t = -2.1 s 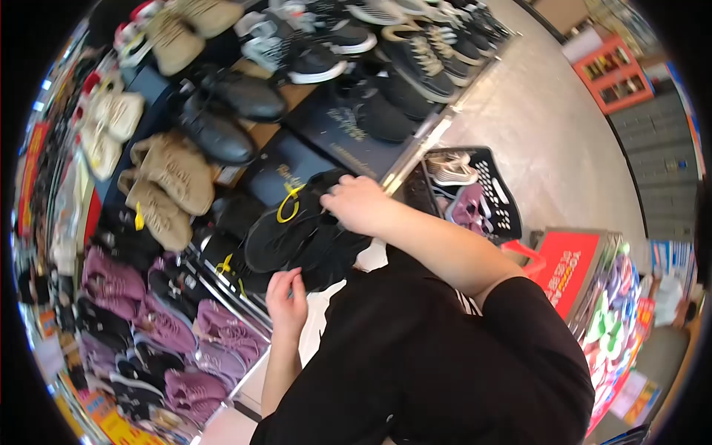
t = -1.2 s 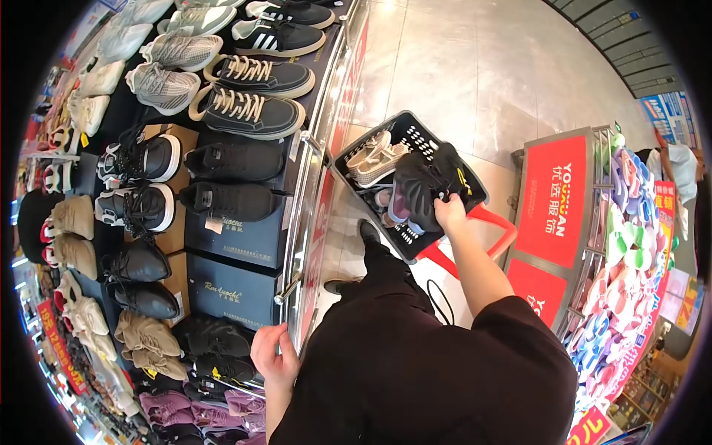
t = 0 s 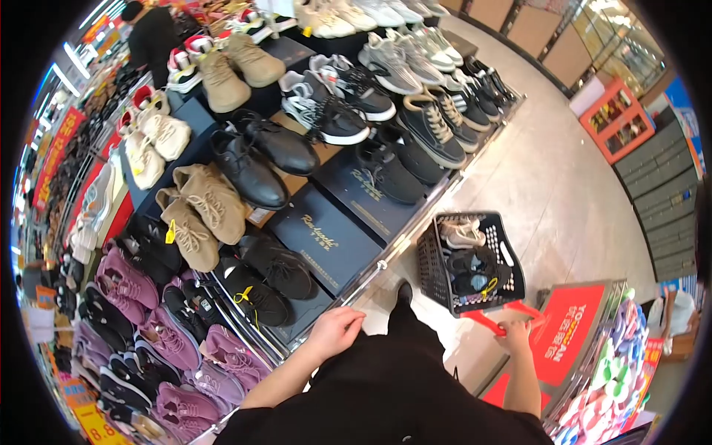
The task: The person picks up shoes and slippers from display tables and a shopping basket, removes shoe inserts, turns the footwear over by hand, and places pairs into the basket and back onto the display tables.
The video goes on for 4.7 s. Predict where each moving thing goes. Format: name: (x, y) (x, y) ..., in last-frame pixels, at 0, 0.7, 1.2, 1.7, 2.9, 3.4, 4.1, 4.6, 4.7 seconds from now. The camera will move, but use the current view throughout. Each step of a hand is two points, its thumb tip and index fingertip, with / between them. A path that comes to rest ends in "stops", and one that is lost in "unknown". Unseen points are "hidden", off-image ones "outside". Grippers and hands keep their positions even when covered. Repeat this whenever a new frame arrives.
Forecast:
black shopping basket with red handle: (472, 261) (486, 257) (504, 241) (492, 234) (501, 205) stops
pair of tan knit sneakers: (237, 70) (237, 70) (237, 70) (237, 70) (226, 82) (362, 101) (427, 128) (420, 140) (422, 140)
white shoe insert: hidden hidden hidden hidden hidden (316, 121) (387, 160) (388, 180) (389, 182)
white shoe insert: hidden hidden hidden hidden hidden (369, 145) (429, 166) (420, 174) (422, 174)
left hand: (360, 320)/(363, 316) (418, 297)/(419, 293) (354, 169)/(347, 157) (239, 80)/(253, 95) (221, 102)/(223, 107) (325, 136)/(315, 128) (383, 162)/(381, 160) (395, 172)/(385, 165) (395, 173)/(386, 165)
right hand: (495, 337)/(501, 327) (482, 310)/(488, 303) (494, 279)/(498, 279) (504, 291)/(507, 286) (498, 197)/(501, 205) (484, 114)/(446, 102) (461, 116)/(428, 119) (431, 128)/(415, 133) (432, 129)/(416, 130)

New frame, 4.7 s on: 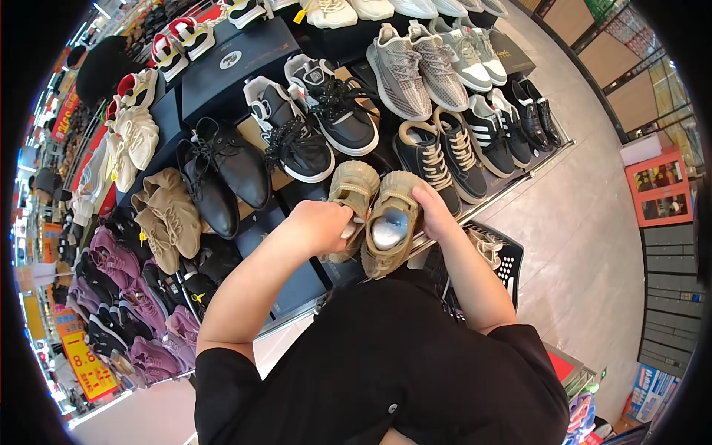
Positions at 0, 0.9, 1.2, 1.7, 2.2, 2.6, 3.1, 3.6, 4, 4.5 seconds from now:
pair of tan knit sneakers: (374, 218) (373, 206) (370, 202) (335, 207) (335, 207) (335, 207) (351, 222) (362, 238) (374, 227) (354, 216)
white shoe insert: (349, 228) (375, 230) (379, 231) (362, 234) (272, 287) (269, 262) stops
white shoe insert: (388, 231) (398, 221) (399, 217) (403, 208) (298, 252) (282, 217) stops
left hand: (339, 241)/(334, 226) (371, 252)/(371, 224) (374, 250)/(374, 219) (357, 255)/(354, 216) (262, 274)/(264, 256) (311, 279)/(301, 255) (343, 269)/(320, 227) (341, 265)/(324, 229) (310, 254)/(309, 221) (350, 255)/(320, 203)
right hand: (412, 187)/(396, 177) (394, 227)/(398, 216) (397, 240)/(405, 229) (406, 220)/(400, 186) (307, 273)/(302, 227) (414, 214)/(401, 197) (409, 222)/(380, 212) (384, 241)/(383, 238) (438, 192)/(426, 180) (395, 225)/(390, 210)

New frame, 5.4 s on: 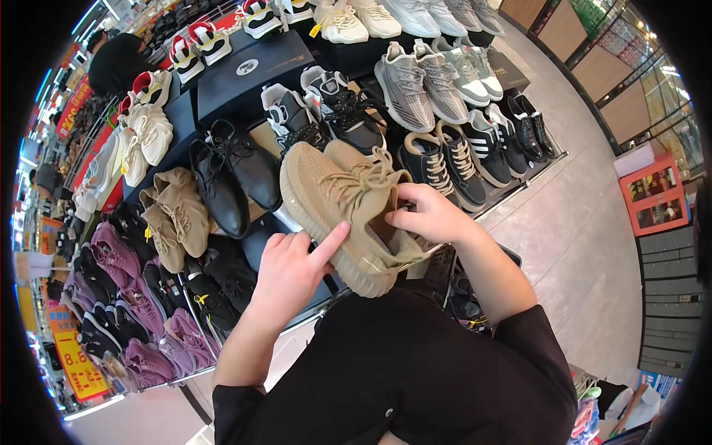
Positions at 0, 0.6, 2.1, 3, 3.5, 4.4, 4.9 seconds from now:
pair of tan knit sneakers: (350, 211) (392, 183) (351, 191) (325, 207) (372, 208) (393, 228) (377, 217)
left hand: (330, 274)/(349, 227) (340, 207)/(359, 178) (348, 236)/(331, 209) (334, 230)/(303, 212) (357, 256)/(335, 233) (346, 269)/(343, 228) (345, 242)/(333, 214)
right hand: (388, 218)/(375, 204) (426, 254)/(449, 188) (374, 207)/(340, 177) (361, 214)/(323, 184) (402, 282)/(390, 291) (387, 263)/(392, 257) (407, 241)/(410, 224)

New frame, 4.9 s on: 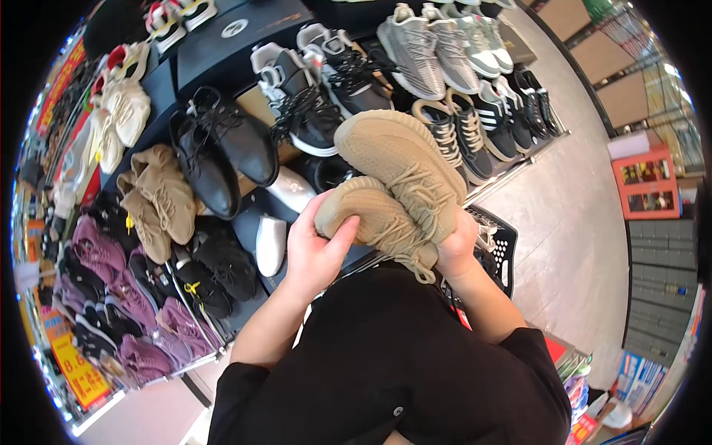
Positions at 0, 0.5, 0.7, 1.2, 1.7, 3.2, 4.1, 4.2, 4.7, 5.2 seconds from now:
pair of tan knit sneakers: (395, 195) (400, 196) (420, 195) (406, 181) (405, 180) (407, 176) (404, 182) (404, 182) (404, 182) (407, 171)
white shoe insert: (270, 246) (270, 246) (270, 246) (270, 246) (270, 246) hidden (266, 237) (285, 229) (458, 286) (460, 253)
white shoe insert: (291, 189) (291, 189) (291, 189) (294, 186) (313, 246) (404, 244) hidden hidden hidden hidden
left hand: (359, 223)/(343, 190) (350, 240)/(334, 214) (314, 226)/(288, 213) (303, 193)/(272, 199) (312, 261)/(315, 244) (394, 222)/(396, 215) (286, 248)/(254, 235) (306, 250)/(273, 226) (437, 292)/(471, 268) (442, 206)/(456, 197)
right hand: (423, 220)/(426, 200) (429, 211)/(429, 196) (437, 210)/(439, 186) (412, 217)/(421, 208) (441, 229)/(441, 210) (397, 270)/(420, 252) (436, 248)/(452, 224) (435, 258)/(449, 227) (477, 306)/(477, 274) (485, 272)/(482, 254)

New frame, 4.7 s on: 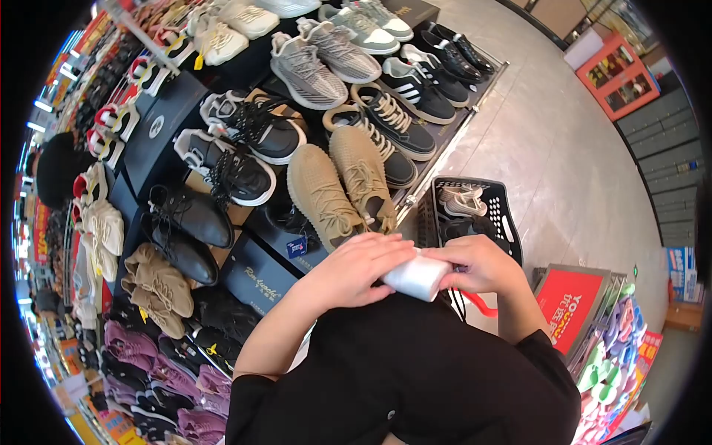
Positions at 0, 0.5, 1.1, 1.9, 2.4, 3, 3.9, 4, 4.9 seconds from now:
pair of tan knit sneakers: (343, 189) (339, 183) (331, 182) (334, 180) (338, 199) (377, 233) (494, 221) (480, 216) (505, 147)
white shoe insert: (415, 275) (414, 239) (398, 224) hidden hidden (434, 266) (523, 214) (501, 203) hidden
left hand: (391, 288)/(414, 254) (375, 203)/(386, 188) (390, 197)/(385, 191) (373, 214)/(371, 209) (329, 240)/(325, 216) (372, 275)/(389, 260) (409, 295)/(407, 285) (400, 305)/(396, 296) (433, 284)/(430, 276)
right hand: (440, 288)/(427, 256) (444, 249)/(435, 231) (419, 244)/(421, 219) (379, 207)/(392, 201) (375, 254)/(361, 231) (409, 327)/(417, 317) (516, 223)/(517, 220) (496, 214)/(495, 211) (507, 307)/(504, 298)

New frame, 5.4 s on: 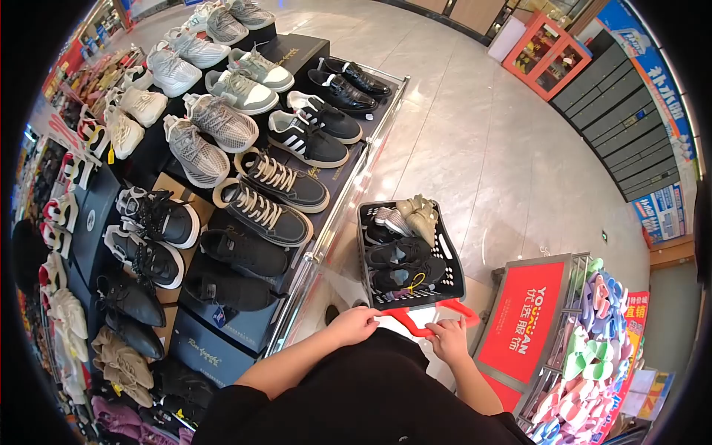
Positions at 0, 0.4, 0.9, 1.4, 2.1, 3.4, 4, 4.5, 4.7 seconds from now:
black shopping basket with red handle: (409, 254) (412, 228) (429, 190) (445, 173) (425, 117) stops
pair of black sneakers with white stripes: (315, 129) (315, 129) (315, 129) (315, 129) (321, 115) (331, 88) (329, 77) (353, 82) (346, 67)
left hand: (377, 324)/(380, 314) (405, 317)/(417, 290) (431, 260)/(438, 236) (333, 123)/(316, 105) (338, 112)/(326, 106) (288, 72)/(285, 78) (278, 84)/(286, 85) (360, 71)/(351, 62) (352, 51)/(345, 43)
right hand: (429, 337)/(429, 327) (420, 297)/(422, 286) (444, 243)/(445, 232) (490, 225)/(489, 222) (429, 159)/(428, 159) (387, 53)/(342, 64) (376, 80)/(363, 42) (399, 79)/(381, 92) (387, 67)/(370, 79)

